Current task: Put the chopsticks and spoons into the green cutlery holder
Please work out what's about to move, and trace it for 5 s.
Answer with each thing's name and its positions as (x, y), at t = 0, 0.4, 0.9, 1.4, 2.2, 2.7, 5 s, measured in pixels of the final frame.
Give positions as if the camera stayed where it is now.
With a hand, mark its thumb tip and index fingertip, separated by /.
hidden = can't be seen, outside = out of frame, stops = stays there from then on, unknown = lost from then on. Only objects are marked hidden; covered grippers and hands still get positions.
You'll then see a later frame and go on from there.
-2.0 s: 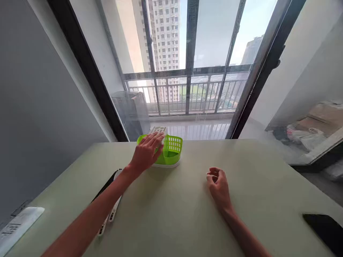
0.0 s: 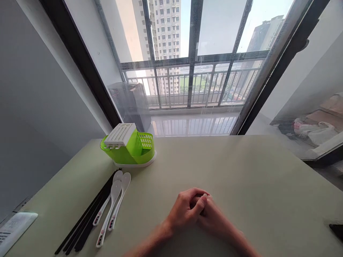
pair of black chopsticks: (91, 211) (91, 211) (91, 211) (91, 211) (91, 211) (91, 211) (83, 213)
pair of black chopsticks: (95, 212) (95, 212) (95, 212) (95, 212) (95, 212) (95, 212) (84, 215)
left hand: (207, 198)/(212, 195) (207, 198)/(212, 195) (207, 197)/(213, 195) (206, 197)/(212, 195) (207, 201)/(213, 197) (105, 189)/(103, 180) (89, 206)/(86, 204)

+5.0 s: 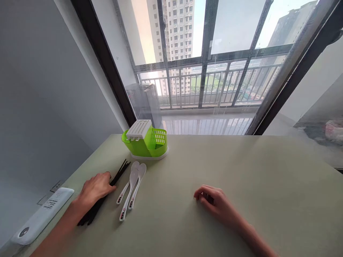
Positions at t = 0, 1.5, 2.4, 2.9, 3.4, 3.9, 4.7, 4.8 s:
bunch of white spoons: (132, 186) (132, 186) (132, 186) (132, 186) (132, 186) (137, 176) (212, 191) (215, 192)
pair of black chopsticks: (107, 191) (139, 180) (192, 183) (192, 186) (182, 208) stops
pair of black chopsticks: (108, 192) (141, 180) (193, 184) (194, 186) (189, 209) stops
pair of black chopsticks: (109, 193) (144, 187) (201, 185) (206, 188) (222, 202) stops
left hand: (112, 187)/(110, 185) (143, 166)/(145, 179) (180, 203)/(184, 182) (188, 200)/(185, 183) (141, 182)/(125, 176) (137, 184)/(136, 187) (213, 204)/(213, 194) (213, 209)/(214, 193)
right hand: (202, 199)/(196, 202) (202, 199)/(196, 201) (204, 186)/(199, 179) (204, 186)/(199, 180) (204, 186)/(198, 180) (204, 186)/(199, 181) (216, 174)/(209, 167) (213, 176)/(209, 168)

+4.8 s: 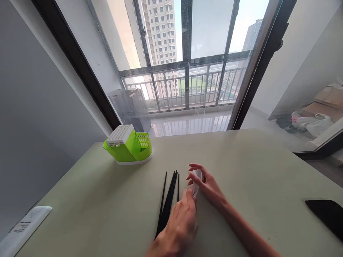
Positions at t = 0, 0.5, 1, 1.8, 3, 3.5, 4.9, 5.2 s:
green cutlery holder: (128, 146) (128, 146) (128, 146) (148, 147) (183, 146) stops
bunch of white spoons: (195, 188) (198, 190) (203, 204) (200, 209) stops
pair of black chopsticks: (162, 203) (162, 203) (162, 203) (162, 203) (162, 203) (162, 203) (162, 203) (156, 207)
left hand: (194, 205)/(196, 190) (196, 216)/(200, 196) (210, 214)/(200, 192) (146, 140)/(149, 133) (142, 161)/(149, 162) (146, 165)/(150, 168) (170, 191)/(162, 191) (167, 190)/(161, 188)
right hand: (191, 173)/(190, 167) (196, 171)/(191, 172) (194, 177)/(187, 179) (194, 181)/(187, 181) (192, 182)/(186, 186) (191, 181)/(186, 185) (203, 167)/(202, 166) (203, 167)/(202, 166)

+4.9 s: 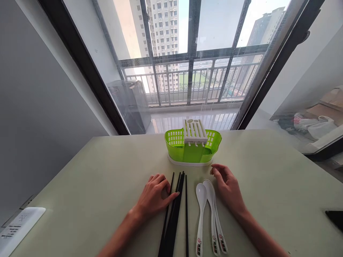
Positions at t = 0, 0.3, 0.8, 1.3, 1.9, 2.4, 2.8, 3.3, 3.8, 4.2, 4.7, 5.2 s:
pair of black chopsticks: (167, 213) (164, 213) (144, 188) (157, 174) (171, 169) (169, 155) (175, 115) (176, 129) stops
pair of black chopsticks: (175, 213) (175, 213) (175, 213) (175, 213) (175, 213) (175, 213) (175, 213) (175, 213) (175, 213) (175, 213) (175, 213) (164, 209)
left hand: (177, 194)/(168, 194) (174, 192)/(167, 190) (154, 179)/(155, 179) (164, 173)/(166, 169) (175, 169)/(174, 165) (170, 177)/(172, 175) (159, 167)/(165, 172) (161, 167)/(166, 175) (162, 167)/(166, 175) (168, 173)/(168, 181) (181, 199)/(174, 193) (174, 193)/(169, 187)
right hand: (214, 169)/(211, 168) (214, 169)/(211, 167) (214, 170)/(211, 168) (210, 171)/(207, 168) (169, 158)/(171, 162) (176, 136)/(183, 143) (182, 97)/(187, 104) (176, 114)/(180, 118) (176, 124)/(181, 123) (183, 118)/(188, 114) (195, 197)/(193, 197) (203, 215)/(196, 215)

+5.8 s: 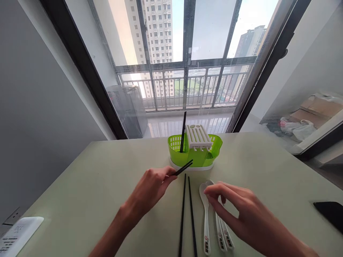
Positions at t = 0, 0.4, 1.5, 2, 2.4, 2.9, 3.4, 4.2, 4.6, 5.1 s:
pair of black chopsticks: (173, 174) (183, 169) (181, 170) (182, 171) (184, 168) (191, 134) (180, 133) stops
pair of black chopsticks: (188, 215) (188, 215) (188, 215) (188, 215) (188, 215) (188, 215) (188, 215) (188, 215) (183, 205) (178, 205)
left hand: (178, 177)/(180, 177) (186, 169)/(186, 164) (183, 174)/(186, 170) (182, 186)/(183, 184) (182, 191)/(182, 189) (183, 191)/(183, 177) (182, 188)/(181, 182) (176, 172)/(175, 181) (175, 171)/(174, 179) (170, 166)/(171, 173)
right hand: (212, 201)/(207, 202) (198, 164)/(194, 159) (182, 155)/(185, 160) (182, 156)/(186, 162) (180, 153)/(188, 159) (200, 108)/(208, 114) (177, 116)/(182, 118) (184, 163)/(186, 167) (185, 214)/(183, 219) (179, 213)/(178, 207)

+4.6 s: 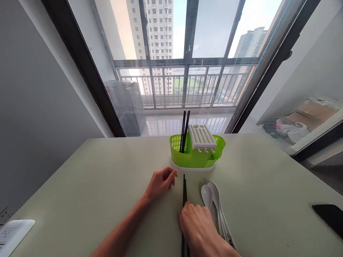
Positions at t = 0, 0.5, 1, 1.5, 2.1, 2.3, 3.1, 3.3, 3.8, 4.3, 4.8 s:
pair of black chopsticks: (185, 207) (180, 207) (178, 204) (184, 183) (187, 169) (184, 170) (205, 128) (196, 120) (184, 135) (185, 133) (186, 132)
left hand: (178, 171)/(176, 179) (172, 166)/(173, 173) (172, 166)/(173, 173) (175, 169)/(176, 176) (184, 189)/(186, 186) (184, 187)/(185, 186) (183, 186)/(183, 186) (183, 184)/(182, 186) (182, 182)/(182, 187) (182, 180)/(182, 188) (182, 179)/(181, 188)
right hand: (187, 216)/(185, 221) (181, 215)/(179, 209) (182, 214)/(179, 209) (182, 184)/(185, 193) (183, 178)/(182, 182) (181, 180)/(180, 185) (219, 100)/(221, 111) (201, 95)/(205, 105) (176, 118)/(180, 124) (182, 119)/(182, 116) (211, 183)/(210, 184)

